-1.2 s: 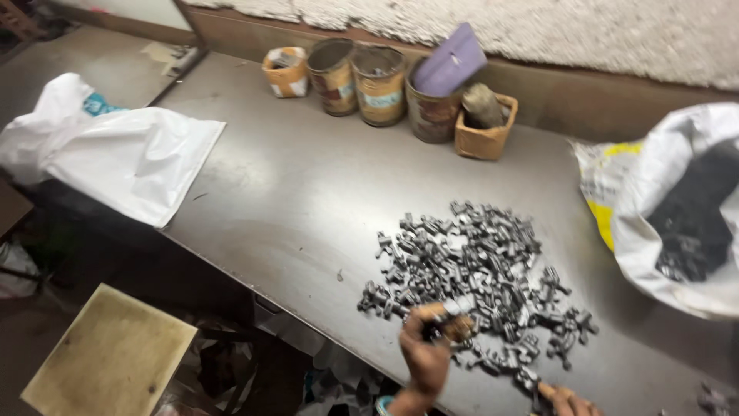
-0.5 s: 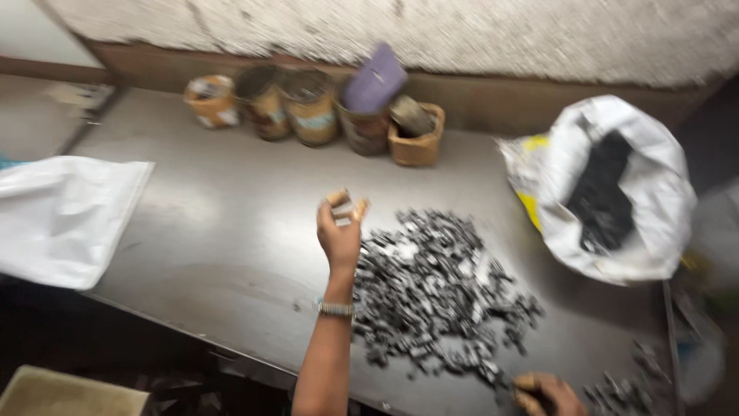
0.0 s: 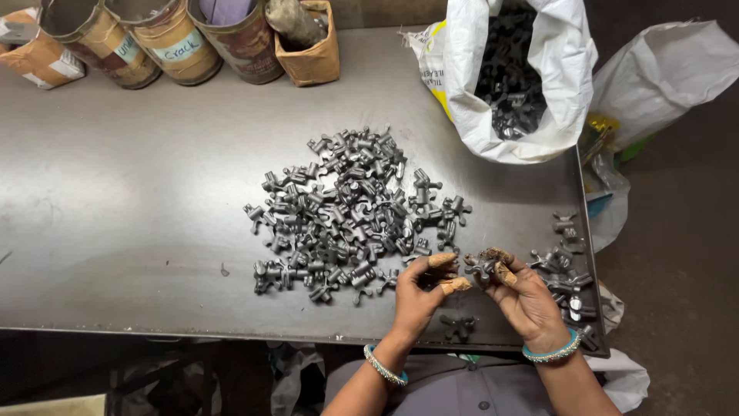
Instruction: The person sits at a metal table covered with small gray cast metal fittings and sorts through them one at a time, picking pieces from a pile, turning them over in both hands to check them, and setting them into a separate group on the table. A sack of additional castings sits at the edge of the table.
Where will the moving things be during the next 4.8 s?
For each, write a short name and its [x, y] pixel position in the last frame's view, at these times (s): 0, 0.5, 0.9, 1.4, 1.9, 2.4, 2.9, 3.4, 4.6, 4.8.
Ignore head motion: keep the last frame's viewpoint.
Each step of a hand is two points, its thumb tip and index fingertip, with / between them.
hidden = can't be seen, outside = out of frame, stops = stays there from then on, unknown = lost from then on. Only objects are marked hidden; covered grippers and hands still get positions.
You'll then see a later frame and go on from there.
gray cast metal fitting: [480, 268] [477, 278] [482, 285] [462, 299] hidden hidden hidden hidden hidden hidden
gray cast metal fitting: hidden hidden hidden [422, 277] [433, 277] [480, 282] [479, 288] [476, 293] [484, 250] hidden
gray cast metal fitting: [417, 246] [417, 246] [417, 246] [417, 246] [417, 246] [417, 246] [417, 246] [417, 246] [417, 246] [443, 246]
left hand: [459, 282]/[453, 258] [461, 291]/[457, 278] [470, 298]/[460, 271] [451, 314]/[446, 304] [409, 300]/[394, 266] [430, 297]/[428, 268] [468, 298]/[462, 281] [456, 297]/[457, 284] [441, 302]/[425, 278] [423, 290]/[417, 253]
right hand: [500, 263]/[492, 250] [492, 275]/[486, 262] [503, 275]/[489, 272] [468, 302]/[470, 298] [429, 295]/[432, 254] [493, 282]/[489, 262] [487, 283]/[465, 267] [492, 284]/[473, 280] [503, 254]/[493, 244] [448, 281]/[453, 252]

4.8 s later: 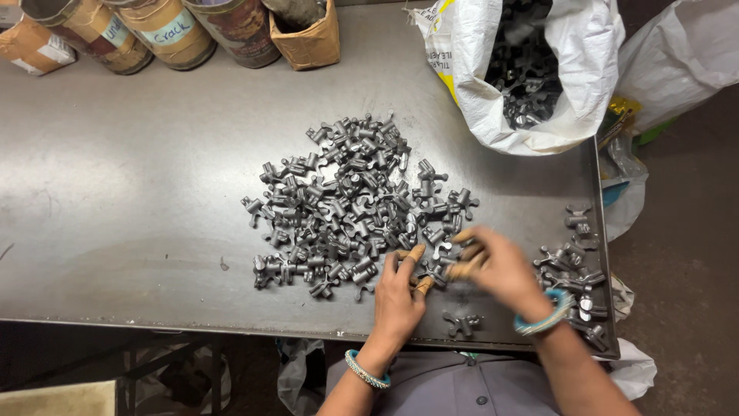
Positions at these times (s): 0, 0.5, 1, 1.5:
gray cast metal fitting: [446, 252] [469, 274] [483, 286] [471, 305]
left hand: [427, 284]/[421, 246] [435, 295]/[433, 232] [439, 306]/[435, 245] [434, 304]/[432, 244]
right hand: [453, 274]/[458, 245] [481, 293]/[481, 274] [502, 291]/[495, 268] [484, 304]/[474, 280]

